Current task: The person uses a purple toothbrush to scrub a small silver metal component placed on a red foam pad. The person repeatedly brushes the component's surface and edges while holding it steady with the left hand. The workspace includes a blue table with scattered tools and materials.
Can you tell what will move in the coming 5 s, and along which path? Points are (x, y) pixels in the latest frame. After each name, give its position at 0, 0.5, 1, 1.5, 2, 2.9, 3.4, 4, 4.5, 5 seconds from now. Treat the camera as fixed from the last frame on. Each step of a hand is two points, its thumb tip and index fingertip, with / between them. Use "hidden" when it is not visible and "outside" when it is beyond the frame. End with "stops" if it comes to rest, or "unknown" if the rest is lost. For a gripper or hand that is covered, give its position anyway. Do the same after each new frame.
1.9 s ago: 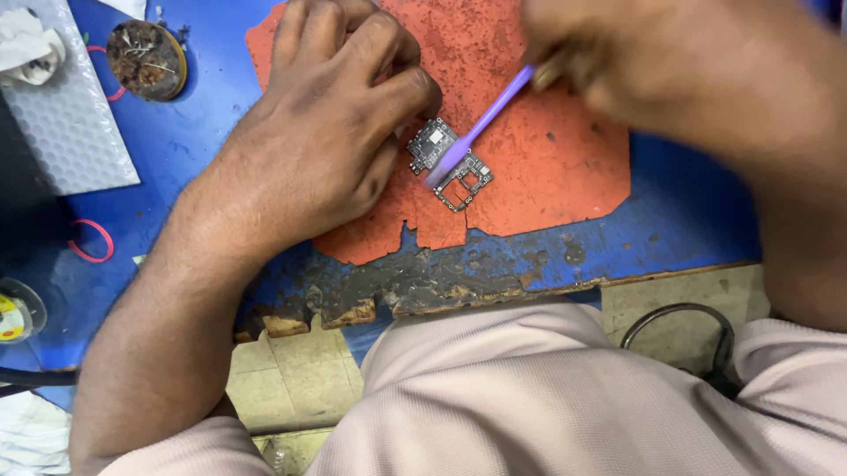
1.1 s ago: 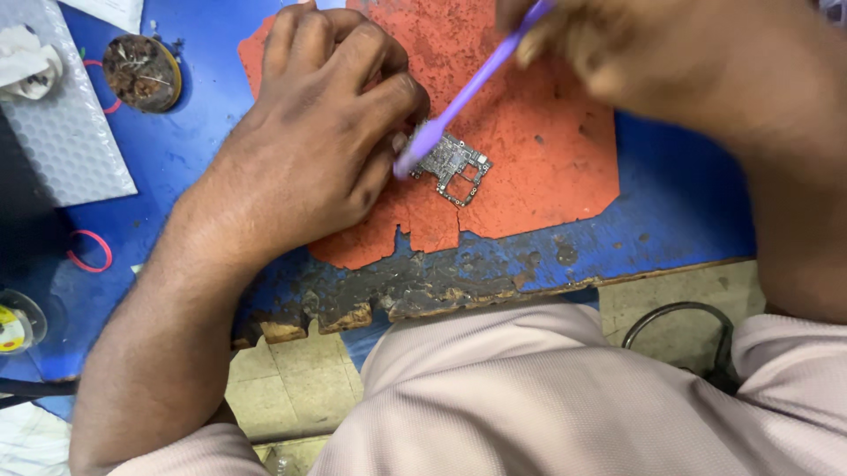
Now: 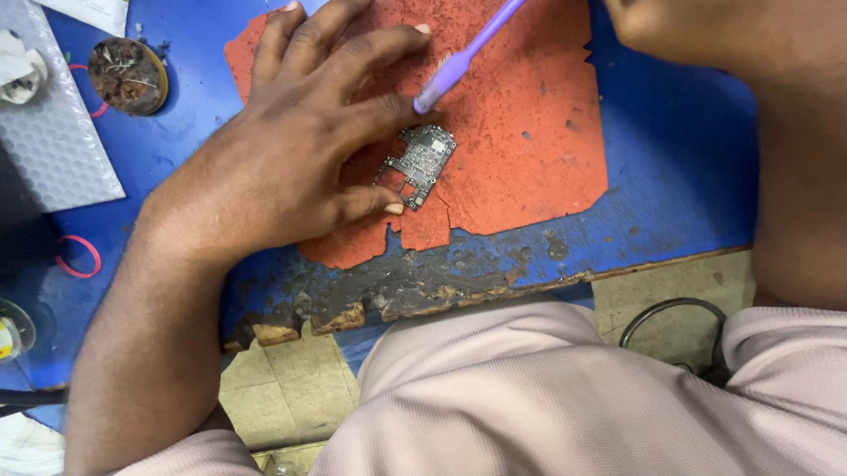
purple toothbrush: (482, 40) (482, 88) (452, 140) (490, 78) (445, 133) (459, 117) (462, 137) (451, 163) (477, 125) (476, 117)
left hand: (391, 213)/(417, 126) (393, 214)/(423, 118) (397, 202)/(427, 122) (391, 207)/(425, 124) (384, 207)/(427, 118) (373, 204)/(420, 120) (379, 205)/(425, 118) (383, 208)/(424, 122) (381, 200)/(422, 123) (382, 192)/(422, 120)
right hand: (588, 46)/(560, 40) (550, 93)/(498, 71) (543, 87)/(515, 78) (553, 25)/(520, 31) (549, 57)/(512, 54) (558, 62)/(522, 61) (540, 90)/(515, 81) (539, 98)/(516, 90) (541, 74)/(519, 68) unknown

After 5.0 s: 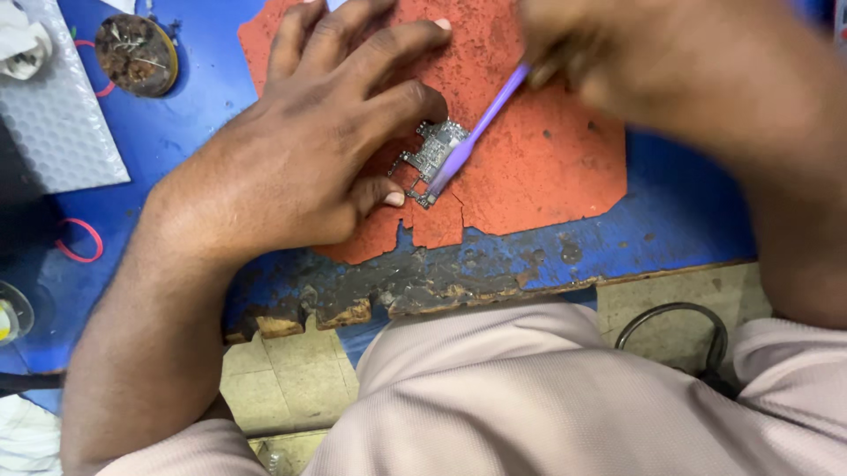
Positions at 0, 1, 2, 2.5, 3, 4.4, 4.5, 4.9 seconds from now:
purple toothbrush: (488, 113) (485, 96) (472, 111) (465, 119) hidden (469, 154) (507, 107) (491, 103)
left hand: (390, 186)/(435, 114) (383, 197)/(438, 118) (422, 226)/(433, 116) (424, 226)/(433, 115) (425, 224)/(429, 115) (401, 198)/(436, 115) (398, 193)/(434, 117) (396, 189)/(441, 121)

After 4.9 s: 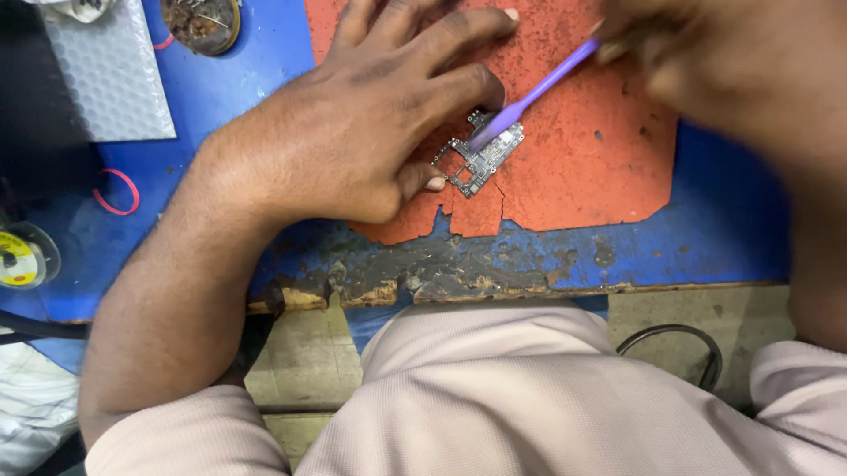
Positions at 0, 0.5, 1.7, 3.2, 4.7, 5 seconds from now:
purple toothbrush: (537, 94) (562, 106) (520, 153) (522, 89) (541, 115) (559, 114)
small silver circuit board: (482, 151) (502, 156) (487, 190) (468, 158) (474, 172) (472, 171)
left hand: (433, 170)/(490, 105) (457, 163)/(516, 98) (423, 196)/(508, 127) (409, 171)/(487, 94) (415, 193)/(495, 118) (414, 194)/(492, 122)
right hand: (606, 55)/(588, 60) (634, 64)/(623, 63) (643, 90)/(632, 95) (642, 14)/(629, 23) (642, 58)/(623, 60) (655, 71)/(628, 65)

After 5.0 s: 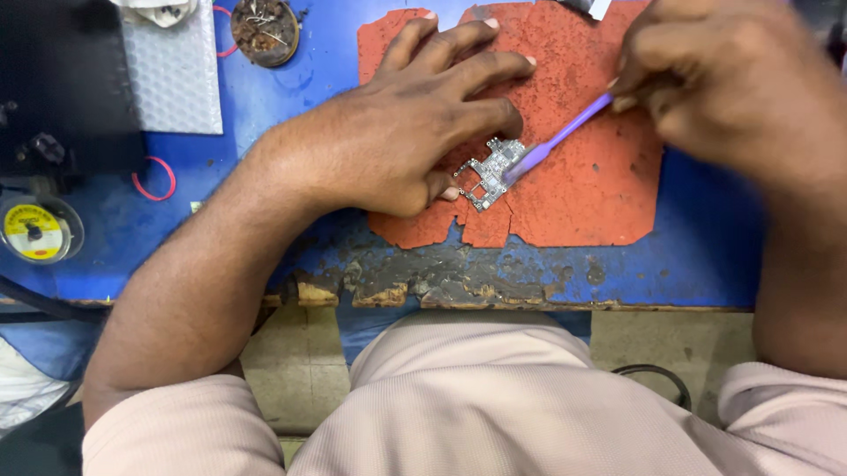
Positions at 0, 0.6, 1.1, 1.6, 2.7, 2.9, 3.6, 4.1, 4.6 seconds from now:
purple toothbrush: (561, 136) (546, 154) (529, 175) (544, 142) (533, 140) (550, 136) (548, 126) (519, 150) (547, 128)
left hand: (442, 188)/(513, 135) (441, 188)/(512, 134) (443, 189)/(512, 138) (453, 185)/(517, 132) (442, 190)/(514, 131) (441, 193)/(514, 135) (446, 176)/(509, 124) (452, 174)/(511, 123) (452, 173)/(508, 125)
right hand: (631, 111)/(613, 103) (612, 119)/(605, 114) (611, 129)/(598, 120) (615, 101)/(606, 108) (617, 94)/(605, 102) (616, 103)/(610, 110) (619, 95)/(607, 96) (621, 109)/(607, 115) (620, 94)/(606, 97)

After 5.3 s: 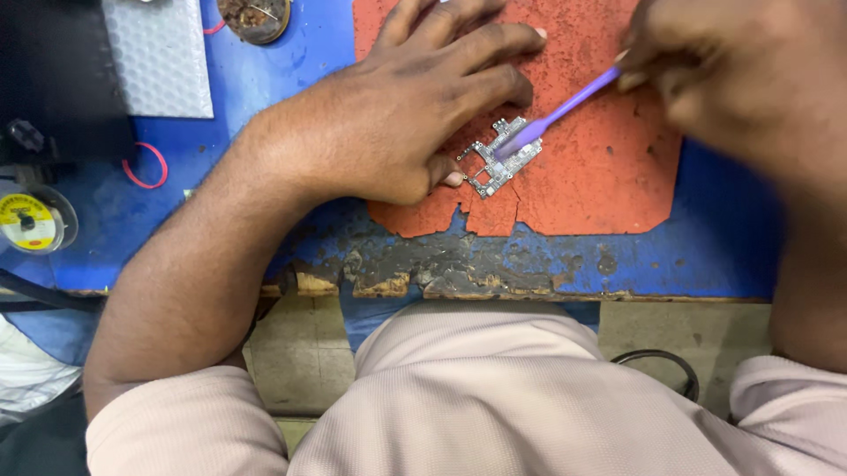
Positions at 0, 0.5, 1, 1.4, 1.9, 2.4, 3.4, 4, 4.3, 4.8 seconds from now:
purple toothbrush: (560, 112) (534, 144) (564, 107) (537, 136) (554, 143) (559, 131) (561, 102) (567, 102) (561, 115) (531, 139)
left hand: (452, 169)/(520, 102) (452, 163)/(523, 98) (460, 157)/(522, 99) (451, 171)/(526, 111) (459, 177)/(530, 117) (449, 183)/(526, 118) (450, 183)/(523, 106) (451, 179)/(518, 110) stops
right hand: (643, 62)/(631, 74) (631, 102)/(623, 96) (644, 75)/(625, 72) (637, 81)/(623, 85) (639, 94)/(623, 89) (652, 80)/(627, 82) (633, 69)/(615, 75) (631, 74)/(609, 74) (628, 94)/(610, 93) (649, 86)/(624, 88)

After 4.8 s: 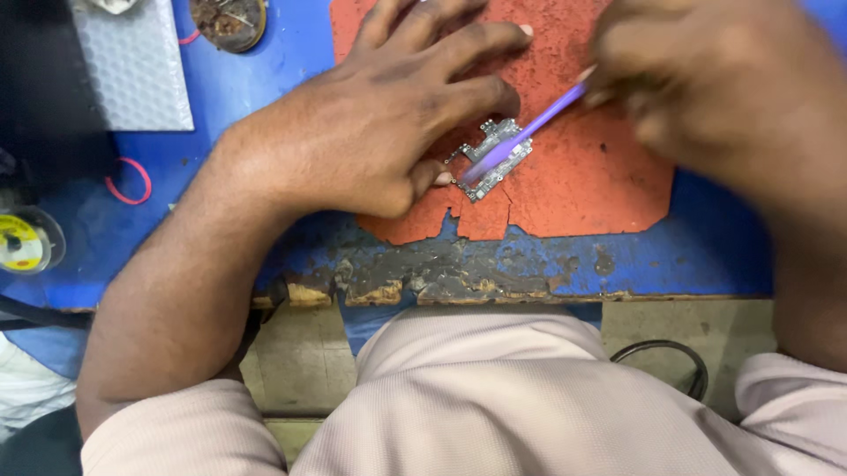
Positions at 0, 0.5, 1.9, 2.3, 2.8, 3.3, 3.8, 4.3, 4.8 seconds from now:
purple toothbrush: (527, 132) (552, 120) (576, 110) (574, 105) (521, 147) (579, 111) (523, 160) (563, 127) (534, 122)
right hand: (649, 74)/(622, 76) (633, 88)/(615, 89) (655, 66)/(629, 67) (658, 75)/(615, 69) (651, 105)/(623, 100) (659, 72)/(624, 69) (639, 110)/(626, 102) (667, 78)/(623, 81) (616, 84)/(601, 87)

